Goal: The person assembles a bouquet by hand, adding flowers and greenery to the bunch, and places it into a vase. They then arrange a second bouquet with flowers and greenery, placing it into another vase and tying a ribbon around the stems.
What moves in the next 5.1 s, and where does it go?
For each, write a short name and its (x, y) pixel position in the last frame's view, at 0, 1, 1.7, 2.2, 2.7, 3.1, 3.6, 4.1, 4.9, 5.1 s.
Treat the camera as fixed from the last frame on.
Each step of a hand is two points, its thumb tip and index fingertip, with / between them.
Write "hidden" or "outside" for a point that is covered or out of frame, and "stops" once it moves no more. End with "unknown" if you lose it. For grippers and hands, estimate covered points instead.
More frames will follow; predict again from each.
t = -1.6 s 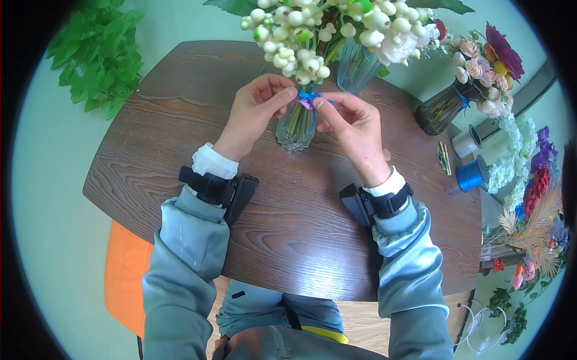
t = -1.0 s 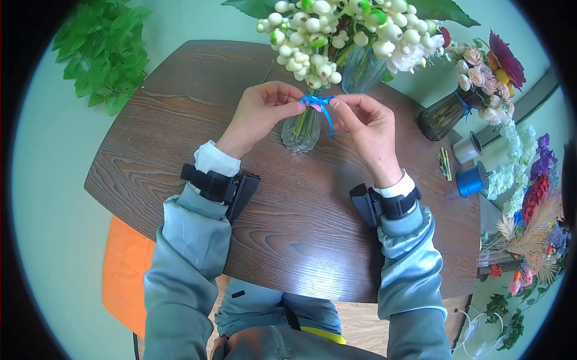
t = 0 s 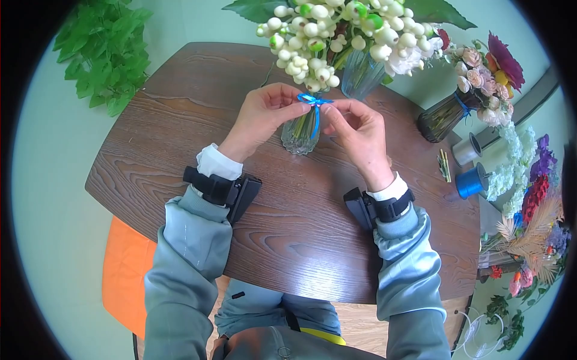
right hand: (325, 109)/(325, 109) (324, 108)/(323, 112) (333, 103)/(332, 94) (328, 111)/(326, 97) (324, 113)/(321, 102) (325, 113)/(322, 101) (326, 112)/(327, 111) (322, 113)/(324, 114) (322, 113)/(324, 106) (322, 114)/(325, 103)

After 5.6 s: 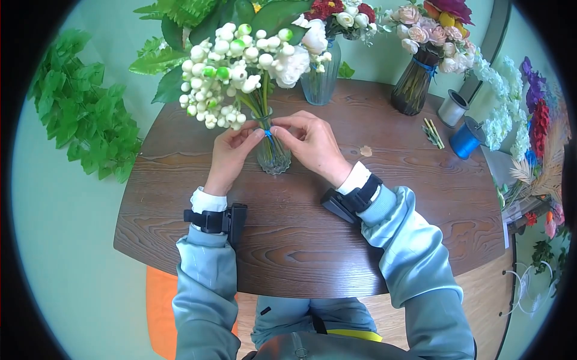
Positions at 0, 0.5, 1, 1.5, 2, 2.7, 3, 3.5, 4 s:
left hand: (260, 134)/(257, 123) (263, 137)/(257, 124) (265, 139)/(260, 126) (261, 140)/(259, 125) (266, 142)/(260, 128) (263, 143)/(258, 129) (261, 137)/(260, 133) stops
right hand: (276, 132)/(277, 125) (276, 130)/(278, 119) (278, 133)/(277, 124) (280, 128)/(280, 125) (276, 131)/(279, 129) (276, 140)/(279, 127) (280, 139)/(283, 134) stops

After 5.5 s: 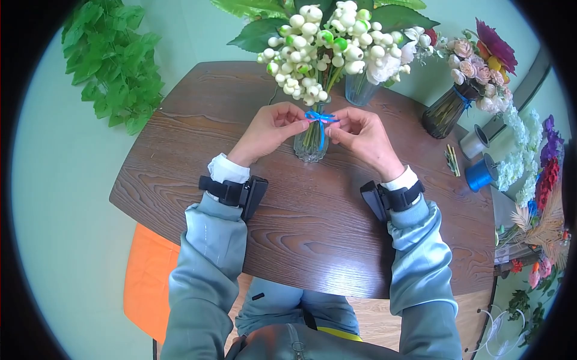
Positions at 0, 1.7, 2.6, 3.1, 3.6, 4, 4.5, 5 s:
bouquet of ferns, white berries and pale roses: (335, 41) (335, 41) (317, 90) (301, 89) (316, 50) (324, 39) (408, 14) (392, 14)
small clear ribbed glass vase: (311, 142) (311, 142) hidden hidden (329, 174) (336, 176) stops
blue ribbon: (319, 117) (321, 120) hidden hidden hidden (336, 147) stops
left hand: (307, 125)/(306, 121) (312, 113)/(305, 102) (304, 154)/(307, 131) (279, 157)/(274, 128) (315, 145)/(315, 124) (322, 140)/(326, 116) (256, 124)/(230, 97) (334, 133)/(391, 99)
right hand: (328, 133)/(329, 124) (330, 116)/(333, 103) (328, 149)/(327, 117) (327, 155)/(323, 120) (337, 130)/(337, 108) (351, 122)/(348, 105) (452, 125)/(493, 89) (397, 114)/(439, 44)

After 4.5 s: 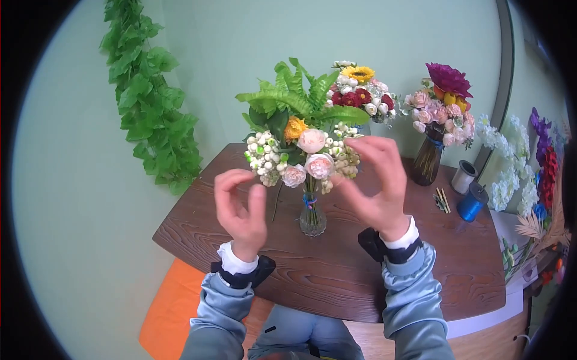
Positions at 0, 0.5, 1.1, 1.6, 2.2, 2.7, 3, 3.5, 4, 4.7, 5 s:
bouquet of ferns, white berries and pale roses: (302, 130) (303, 129) (302, 130) (308, 119) (307, 124) (307, 125) (305, 125) (303, 125) (304, 124) (302, 124) (298, 126)
left hand: (258, 186)/(246, 175) (295, 189)/(306, 168) (288, 173)/(293, 163) (301, 163)/(330, 134) (298, 168)/(308, 152) (299, 165)/(302, 154) (299, 160)/(302, 154) (299, 157)/(301, 151) (296, 172)/(310, 142) (297, 155)/(298, 141) (289, 150)/(293, 138)
right hand: (345, 171)/(356, 143) (323, 174)/(318, 138) (323, 171)/(321, 159) (341, 163)/(334, 149) (332, 170)/(331, 151) (332, 173)/(330, 157) (335, 168)/(335, 155) (321, 180)/(319, 159) (327, 170)/(329, 156) stops

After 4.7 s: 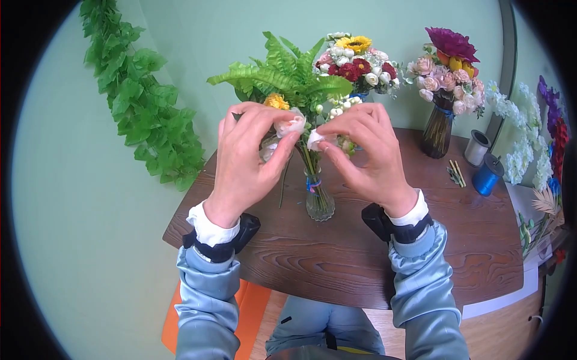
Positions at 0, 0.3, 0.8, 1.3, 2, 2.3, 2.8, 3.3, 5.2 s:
bouquet of ferns, white berries and pale roses: (290, 101) (287, 103) (295, 107) (285, 109) (286, 106) (286, 107) (269, 112) (277, 109) (289, 106)
left hand: (290, 136)/(289, 120) (281, 131)/(283, 118) (285, 137)/(288, 115) (267, 122)/(263, 104) (279, 126)/(274, 108) (294, 162)/(298, 124) (234, 154)/(212, 123) (248, 154)/(234, 121) (287, 150)/(288, 139)
right hand: (327, 146)/(328, 132) (328, 146)/(326, 133) (329, 146)/(329, 136) (326, 145)/(326, 129) (325, 155)/(326, 127) (325, 158)/(323, 132) (324, 155)/(314, 138) (347, 137)/(338, 124) (330, 152)/(324, 144)

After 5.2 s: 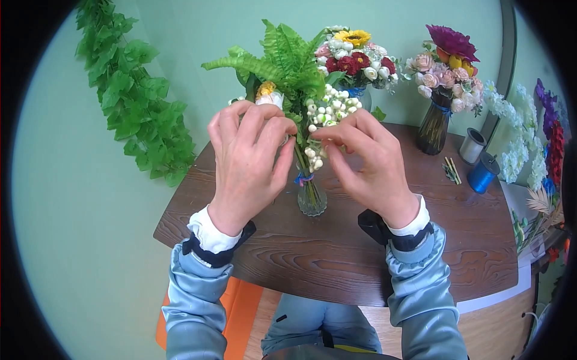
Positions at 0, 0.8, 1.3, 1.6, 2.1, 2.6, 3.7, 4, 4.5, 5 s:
bouquet of ferns, white berries and pale roses: (287, 97) (284, 99) (291, 97) (293, 96) (306, 93) (307, 95) (318, 104) (309, 106) stops
small clear ribbed glass vase: (311, 198) (311, 198) (311, 198) (311, 198) (318, 192) (319, 195) (327, 204) (326, 208) (323, 213) (324, 212)
left hand: (286, 143)/(287, 131) (217, 134)/(209, 113) (238, 143)/(254, 137) (240, 143)/(262, 139) (232, 147)/(246, 138) (267, 149)/(243, 121) (228, 138)/(224, 114) (261, 156)/(239, 103) (271, 146)/(259, 98) (258, 146)/(261, 124)
right hand: (331, 146)/(326, 137) (339, 140)/(332, 126) (310, 202)/(323, 193) (303, 167)/(311, 156) (311, 156)/(318, 160) (314, 157)/(316, 167) (323, 176)/(317, 169) (324, 189)/(312, 177) (323, 194)/(308, 179) (321, 193)/(310, 180)

